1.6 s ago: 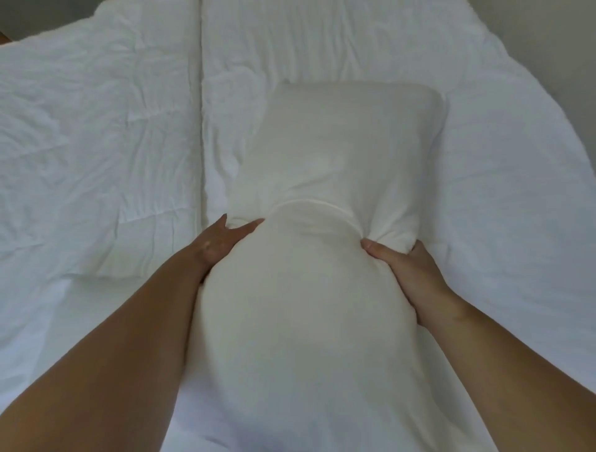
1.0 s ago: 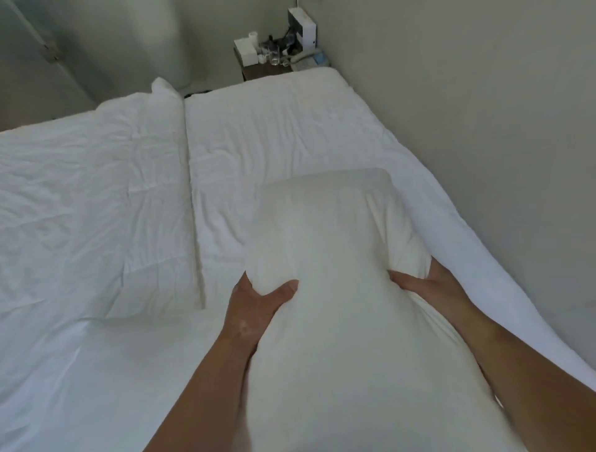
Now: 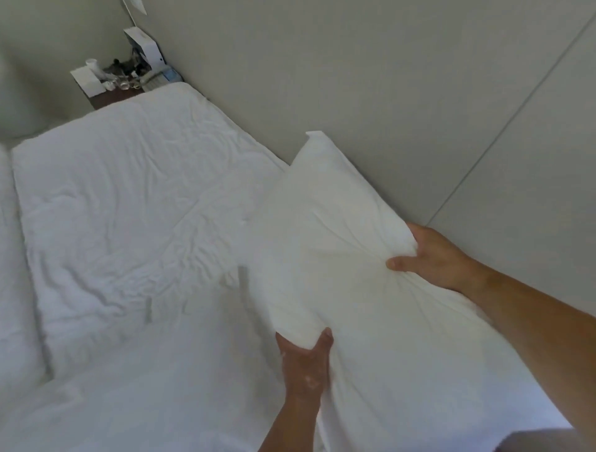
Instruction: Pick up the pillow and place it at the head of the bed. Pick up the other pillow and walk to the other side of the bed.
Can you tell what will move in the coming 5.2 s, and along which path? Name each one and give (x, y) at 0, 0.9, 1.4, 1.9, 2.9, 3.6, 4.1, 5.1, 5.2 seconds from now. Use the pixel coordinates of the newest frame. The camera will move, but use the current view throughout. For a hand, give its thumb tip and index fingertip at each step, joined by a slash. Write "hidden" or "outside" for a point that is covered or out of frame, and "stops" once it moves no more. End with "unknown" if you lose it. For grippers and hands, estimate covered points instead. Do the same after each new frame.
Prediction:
white pillow: (372, 312) (333, 319) (335, 332) (333, 316) (363, 255) (356, 255) (363, 256) (374, 225) (374, 225)
left hand: (336, 327)/(287, 322) (361, 257)/(323, 227) (336, 243)/(356, 218) (320, 217)/(324, 203) (335, 166)/(334, 153) (338, 173)/(351, 151) (329, 177)/(326, 145) outside outside
right hand: (388, 268)/(382, 231) (402, 302)/(398, 259) (397, 326)/(409, 269) (432, 324)/(453, 322) (453, 254)/(467, 246) (439, 257)/(458, 248) (448, 259)/(470, 222) outside outside

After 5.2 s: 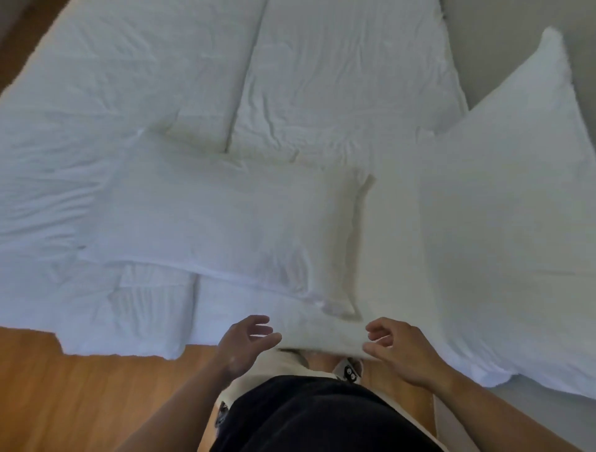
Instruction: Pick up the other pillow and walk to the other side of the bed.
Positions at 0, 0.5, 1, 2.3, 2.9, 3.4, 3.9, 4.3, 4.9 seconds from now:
white pillow: (228, 224) (228, 224) (228, 224) (209, 231) outside outside outside outside outside
left hand: (281, 337)/(272, 323) (212, 286)/(211, 294) (206, 239)/(204, 265) (138, 228)/(133, 231) outside outside outside outside outside
right hand: (364, 348)/(366, 333) (288, 241)/(294, 232) (233, 173)/(245, 157) (219, 179)/(224, 177) outside outside outside outside outside

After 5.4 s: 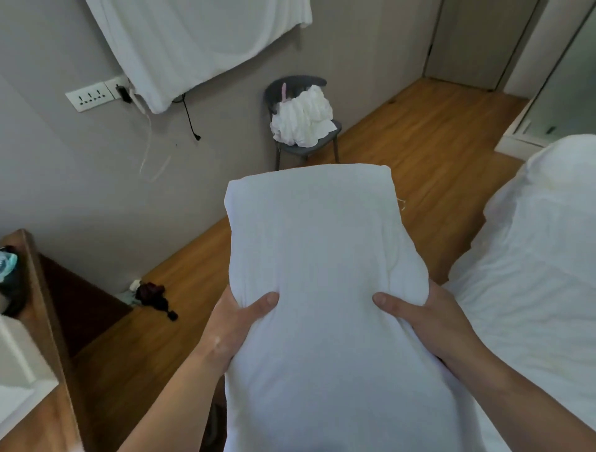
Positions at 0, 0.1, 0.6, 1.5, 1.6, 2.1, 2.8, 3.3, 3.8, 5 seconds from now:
white pillow: (326, 312) (327, 275) (340, 160) (453, 69) (460, 64) (496, 40) (583, 19) outside outside outside
left hand: (279, 293)/(261, 267) (285, 257)/(269, 239) (315, 134)/(312, 130) (439, 42)/(429, 60) (450, 46)/(441, 44) (489, 17)/(483, 34) outside/(571, 12) outside outside outside
right hand: (374, 296)/(387, 271) (370, 263)/(384, 243) (373, 156)/(389, 150) (479, 60)/(496, 69) (485, 60)/(500, 63) (518, 38)/(530, 41) outside outside outside outside

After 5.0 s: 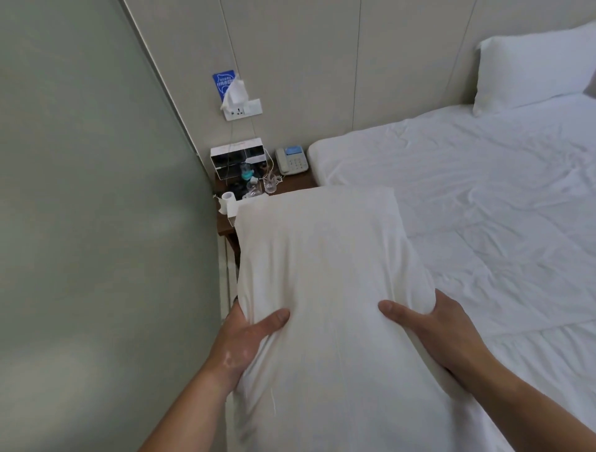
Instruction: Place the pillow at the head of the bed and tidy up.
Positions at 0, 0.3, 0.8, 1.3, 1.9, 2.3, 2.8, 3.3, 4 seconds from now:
white pillow: (333, 322) (326, 237) (301, 158) (324, 121) (365, 96) (378, 91) (376, 117) (372, 124) (368, 128)
left hand: (292, 315)/(272, 293) (289, 225)/(275, 217) (275, 153)/(272, 143) (302, 117)/(298, 109) (350, 85)/(347, 89) (369, 76)/(371, 80) (375, 104)/(378, 105) (363, 110)/(355, 120) (343, 117)/(341, 124)
right hand: (381, 304)/(396, 291) (363, 223)/(376, 220) (327, 145)/(344, 150) (346, 112)/(361, 120) (387, 88)/(402, 96) (396, 89)/(407, 98) (382, 119)/(389, 128) (381, 129)/(389, 136) (383, 112)/(383, 110)

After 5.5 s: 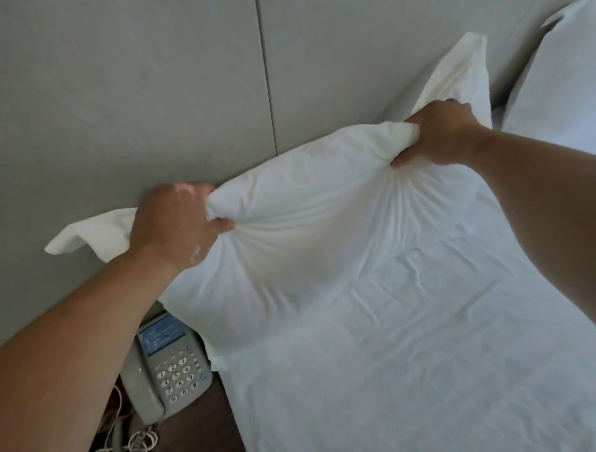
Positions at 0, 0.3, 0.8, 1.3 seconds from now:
left hand: (236, 218)/(210, 205) (243, 237)/(217, 218) (233, 244)/(202, 227) (217, 229)/(191, 236)
right hand: (389, 165)/(398, 140) (368, 181)/(375, 162) (371, 188)/(368, 148) (404, 140)/(401, 114)

